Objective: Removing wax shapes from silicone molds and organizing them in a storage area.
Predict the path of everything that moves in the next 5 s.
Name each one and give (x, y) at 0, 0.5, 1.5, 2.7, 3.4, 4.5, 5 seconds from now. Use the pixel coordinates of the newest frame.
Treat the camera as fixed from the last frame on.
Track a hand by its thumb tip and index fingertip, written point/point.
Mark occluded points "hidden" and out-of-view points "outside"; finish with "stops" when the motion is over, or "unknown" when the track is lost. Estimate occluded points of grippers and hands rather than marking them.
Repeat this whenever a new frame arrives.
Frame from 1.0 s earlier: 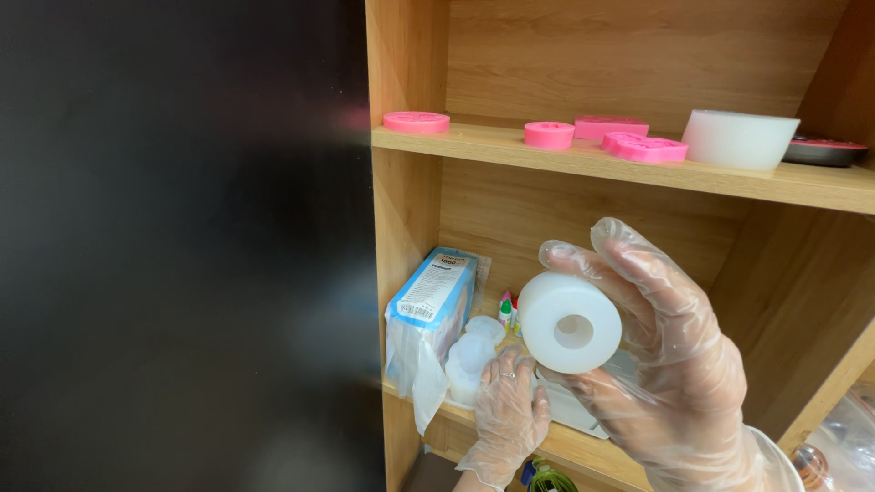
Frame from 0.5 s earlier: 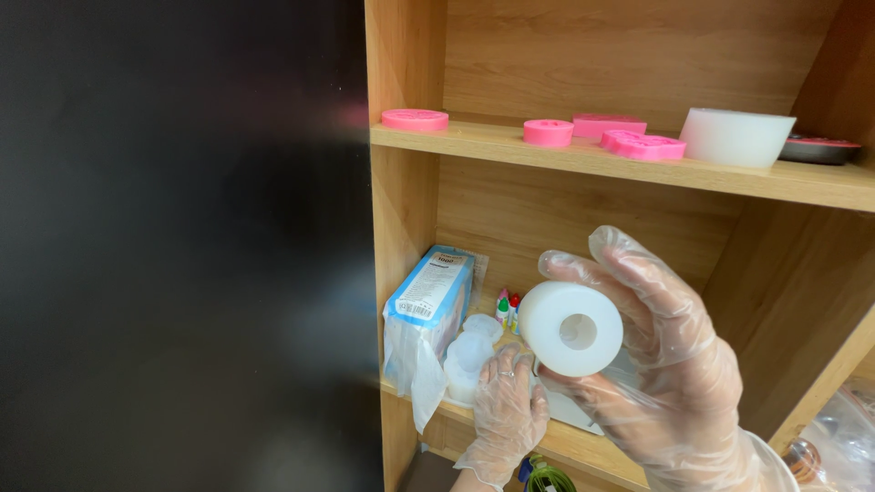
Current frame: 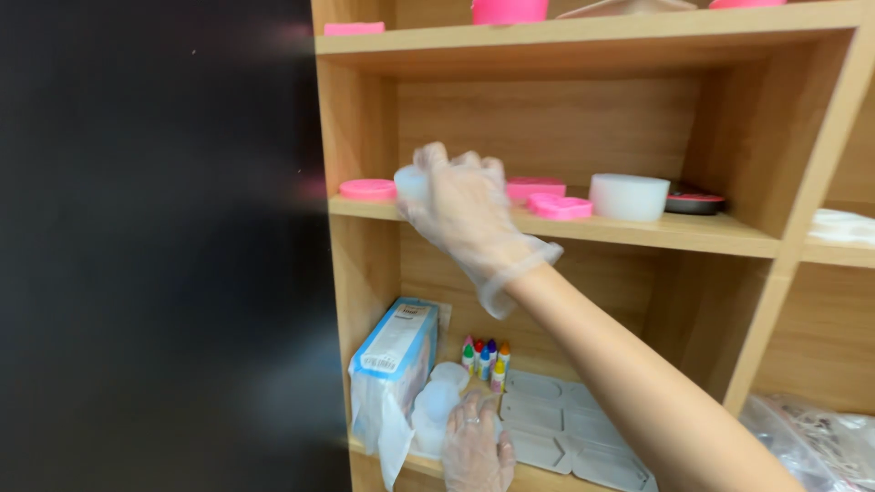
small round pink silicone mold: (478, 203) (478, 203) (485, 178) (504, 185) stops
square pink silicone mold: (536, 189) (536, 189) hidden (535, 181) (527, 162) stops
large deep round pink silicone mold: (510, 10) (510, 10) (510, 10) (510, 10) (510, 10) (510, 10) outside
left hand: (508, 440)/(492, 400) (509, 440)/(492, 403) (515, 439)/(498, 406) (516, 441)/(501, 411) (515, 446)/(501, 417) unknown
right hand: (403, 200)/(422, 163) (490, 172)/(484, 157) (513, 201)/(474, 129) (549, 184)/(551, 180) (554, 149)/(534, 130) (560, 144)/(557, 141) (524, 23)/outside

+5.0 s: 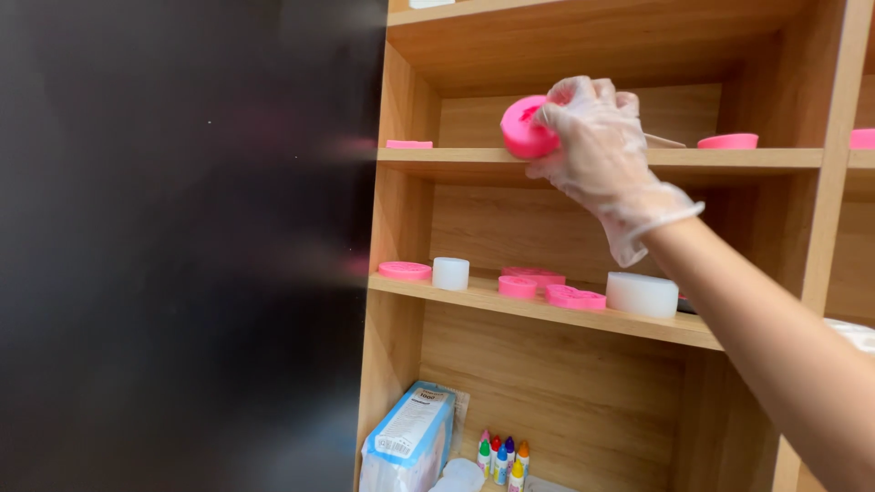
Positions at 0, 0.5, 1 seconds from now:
large deep round pink silicone mold: (530, 127) (538, 238) outside
right hand: (532, 165)/(539, 133) (569, 274)/(551, 257) outside

